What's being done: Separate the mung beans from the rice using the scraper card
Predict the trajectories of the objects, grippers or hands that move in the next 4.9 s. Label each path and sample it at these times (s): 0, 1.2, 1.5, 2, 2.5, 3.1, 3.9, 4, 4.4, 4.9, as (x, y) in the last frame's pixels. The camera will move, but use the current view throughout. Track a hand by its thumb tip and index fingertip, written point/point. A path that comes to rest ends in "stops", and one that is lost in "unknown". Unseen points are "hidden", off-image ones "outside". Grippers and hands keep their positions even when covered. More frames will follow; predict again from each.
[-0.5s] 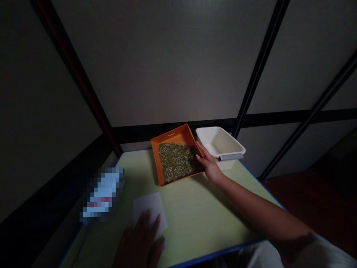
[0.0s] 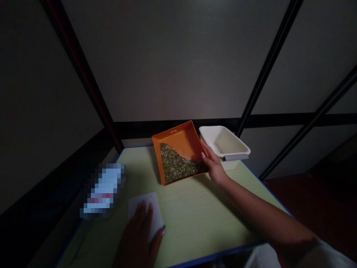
right hand: (201, 154)/(199, 141) (204, 156)/(203, 144) (204, 156)/(203, 144) (204, 157)/(203, 144) (204, 157)/(203, 144) (207, 157)/(207, 144) stops

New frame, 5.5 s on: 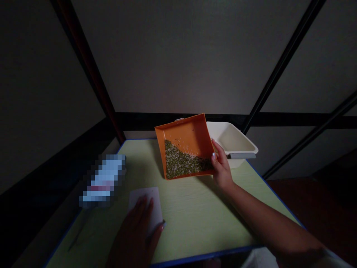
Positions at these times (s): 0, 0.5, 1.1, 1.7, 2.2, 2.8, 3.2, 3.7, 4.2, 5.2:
left hand: (159, 224)/(152, 203) (159, 224)/(152, 202) (159, 224)/(152, 202) (160, 223)/(153, 202) (155, 221)/(154, 198) (224, 225)/(219, 199) (198, 206)/(197, 187) (136, 230)/(125, 211) (154, 213)/(141, 193) unknown

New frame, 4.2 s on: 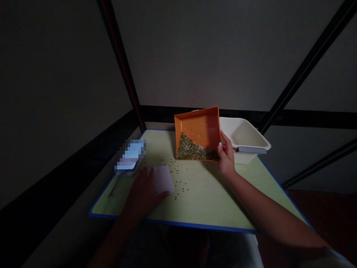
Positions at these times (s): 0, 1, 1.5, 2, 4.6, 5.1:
orange square tray: (198, 135) (196, 135) (196, 134) (195, 134) (192, 132) (192, 136)
right hand: (218, 145)/(220, 132) (217, 145)/(219, 132) (216, 146)/(219, 132) (216, 146)/(219, 132) (205, 136)/(205, 130) unknown

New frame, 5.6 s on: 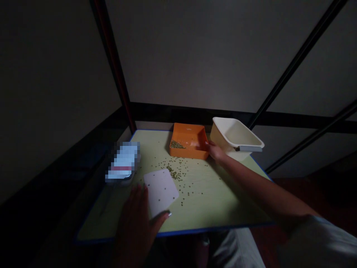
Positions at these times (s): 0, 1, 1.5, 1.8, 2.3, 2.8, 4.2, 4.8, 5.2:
white scraper card: (161, 191) (161, 193) (160, 192) (162, 192) (177, 180) (181, 167) (154, 140) (152, 156) (157, 169)
left hand: (163, 210)/(146, 188) (173, 206)/(149, 183) (171, 206)/(149, 181) (172, 207)/(152, 180) (176, 201)/(158, 174) (173, 202)/(155, 174) (139, 201)/(139, 189) (129, 204)/(129, 189) (127, 198)/(129, 187)
right hand: (202, 142)/(200, 142) (178, 188)/(175, 191) (179, 191)/(176, 194) (168, 196)/(171, 201) (182, 178)/(188, 183) (186, 164)/(191, 171) (162, 136)/(162, 135) (163, 150)/(163, 151) (163, 159)/(165, 160)

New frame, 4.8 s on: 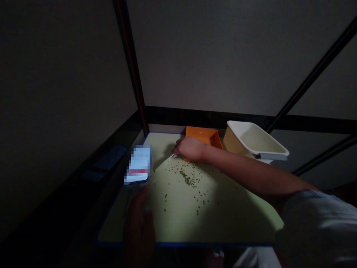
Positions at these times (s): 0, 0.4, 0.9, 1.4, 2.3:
white scraper card: (166, 159) (172, 172) (158, 168) (170, 175) (167, 169)
left hand: (147, 208)/(145, 191) (145, 202)/(145, 189) (145, 205)/(146, 192) (151, 202)/(146, 189) (148, 208)/(149, 189)
right hand: (177, 153)/(177, 154) (178, 163)/(179, 164) (169, 158)/(168, 158) (179, 167)/(178, 168) (182, 165)/(178, 165)

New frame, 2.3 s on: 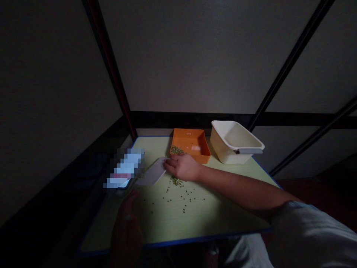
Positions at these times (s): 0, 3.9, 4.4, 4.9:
white scraper card: (153, 173) (227, 173) (215, 172) (202, 170)
left hand: (132, 213)/(135, 194) (154, 204)/(148, 187) unknown
right hand: (169, 168)/(165, 167) (235, 180)/(233, 183) unknown

